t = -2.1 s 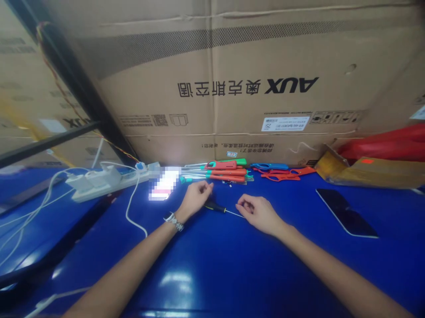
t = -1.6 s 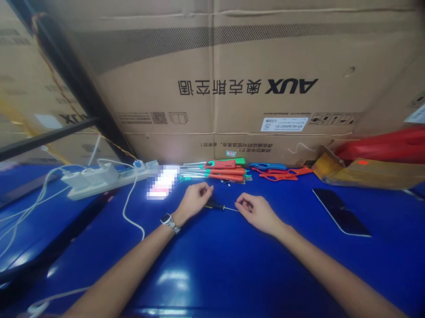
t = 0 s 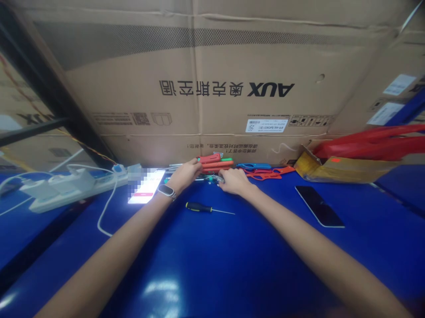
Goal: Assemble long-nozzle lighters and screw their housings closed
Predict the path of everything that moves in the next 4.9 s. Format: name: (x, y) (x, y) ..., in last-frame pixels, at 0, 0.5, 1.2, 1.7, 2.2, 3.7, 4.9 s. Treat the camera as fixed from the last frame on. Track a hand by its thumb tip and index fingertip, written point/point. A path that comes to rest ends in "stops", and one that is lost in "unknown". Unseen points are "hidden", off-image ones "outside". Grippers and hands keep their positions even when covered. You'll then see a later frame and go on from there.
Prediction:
blue lighter housing half: (258, 166) (258, 166) (258, 166) (258, 166) (257, 165) (208, 196) (213, 202)
blue lighter housing half: (250, 167) (250, 167) (250, 167) (250, 167) (259, 165) (226, 187) hidden
bunch of red and orange lighters: (212, 163) (211, 165) (210, 170) stops
left hand: (201, 170)/(201, 174) (198, 176)/(203, 176) (198, 185)/(203, 179) (239, 175)/(239, 175) (246, 166)/(246, 167) (196, 186)/(198, 176) (195, 183)/(199, 184)
right hand: (220, 183)/(221, 177) (223, 183)/(223, 179) (223, 185)/(220, 176) (259, 181)/(256, 178) (262, 172)/(258, 165) (220, 184)/(221, 184) (229, 188)/(229, 185)

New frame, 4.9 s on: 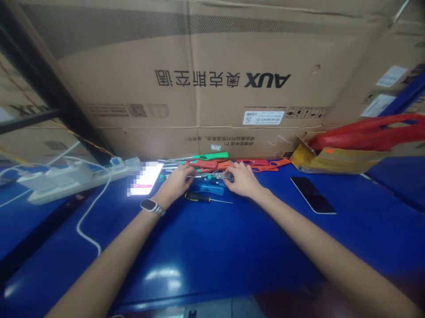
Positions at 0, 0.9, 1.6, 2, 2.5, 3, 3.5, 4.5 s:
lighter mechanism with metal nozzle: hidden hidden (207, 170) (209, 170) (207, 175) (210, 175) (211, 178) (208, 179)
left hand: (193, 175)/(197, 176) (194, 177)/(194, 177) (193, 172)/(194, 173) (193, 168)/(195, 166) (187, 174)/(188, 173) (189, 175)/(191, 174) (200, 184)/(199, 182) (198, 177)/(200, 172)
right hand: (227, 180)/(226, 177) (214, 169)/(215, 169) (221, 170)/(216, 169) (222, 167)/(216, 164) (220, 179)/(218, 168) (222, 178)/(222, 172) (221, 181)/(222, 178) (216, 187)/(221, 191)

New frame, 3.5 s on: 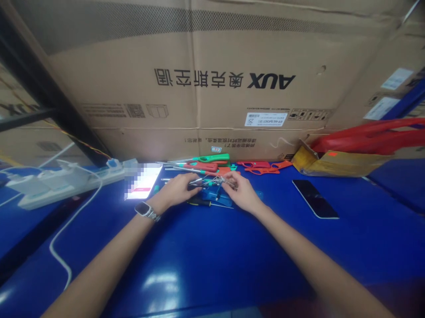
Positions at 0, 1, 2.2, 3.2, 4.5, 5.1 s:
left hand: (200, 188)/(200, 185) (199, 180)/(200, 175) (209, 186)/(211, 185) (207, 188)/(208, 178) (203, 186)/(204, 183) (208, 193)/(211, 192)
right hand: (222, 184)/(223, 181) (217, 190)/(222, 194) (216, 185)/(217, 186) (216, 179)/(217, 178) (231, 185)/(227, 181) (228, 191)/(226, 189)

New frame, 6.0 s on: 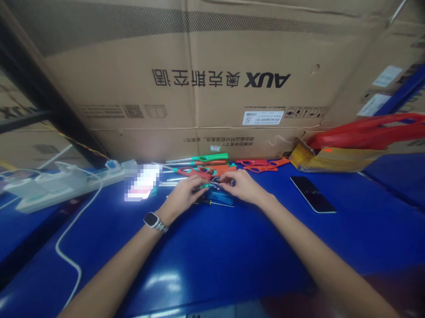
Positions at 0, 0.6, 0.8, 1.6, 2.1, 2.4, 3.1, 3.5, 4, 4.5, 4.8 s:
blue lighter housing half: (218, 196) (218, 196) (218, 196) (218, 196) (218, 196) (218, 196) (218, 196) (218, 196) (205, 190) stops
left hand: (208, 188)/(210, 185) (204, 188)/(206, 186) (201, 187)/(206, 184) (200, 182)/(204, 181) (206, 186)/(207, 186) (207, 186)/(208, 187) (209, 190)/(212, 188) (194, 186)/(198, 186) (197, 191)/(199, 191) (200, 194)/(200, 198) (200, 191)/(201, 193)
right hand: (222, 185)/(219, 186) (225, 168)/(225, 170) (224, 169)/(225, 171) (230, 169)/(232, 170) (218, 188)/(219, 184) (216, 190)/(217, 186) (214, 189)/(211, 184) (217, 185)/(216, 185) (215, 187)/(215, 188) stops

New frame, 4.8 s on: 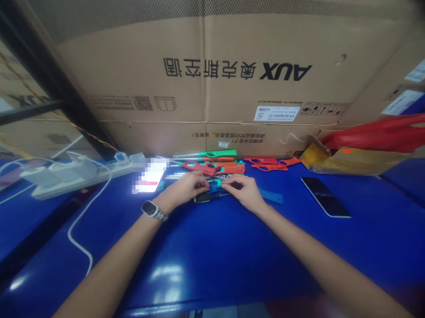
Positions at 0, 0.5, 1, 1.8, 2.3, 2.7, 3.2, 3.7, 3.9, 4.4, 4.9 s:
left hand: (208, 187)/(209, 190) (209, 186)/(210, 190) (195, 189)/(197, 191) (213, 184)/(218, 180) (214, 185)/(215, 182) (216, 184)/(218, 184) (209, 182)/(212, 179) (213, 187)/(213, 187) (214, 188)/(214, 189) stops
right hand: (222, 185)/(223, 186) (222, 185)/(222, 187) (223, 183)/(224, 184) (221, 185)/(214, 182) (221, 186)/(220, 179) (223, 186)/(221, 177) (229, 188)/(227, 184) (229, 194)/(226, 194) stops

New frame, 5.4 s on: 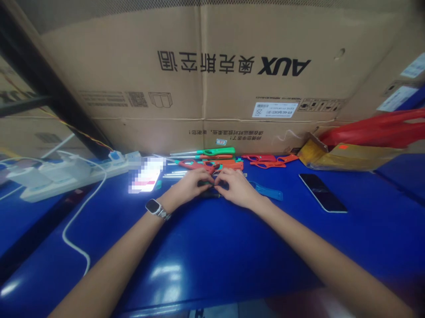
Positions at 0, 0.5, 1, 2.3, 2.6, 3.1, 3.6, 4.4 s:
left hand: (212, 184)/(214, 185) (201, 182)/(203, 183) (203, 183)/(202, 184) (206, 181)/(209, 184) (204, 184)/(205, 182) (204, 186)/(206, 188) stops

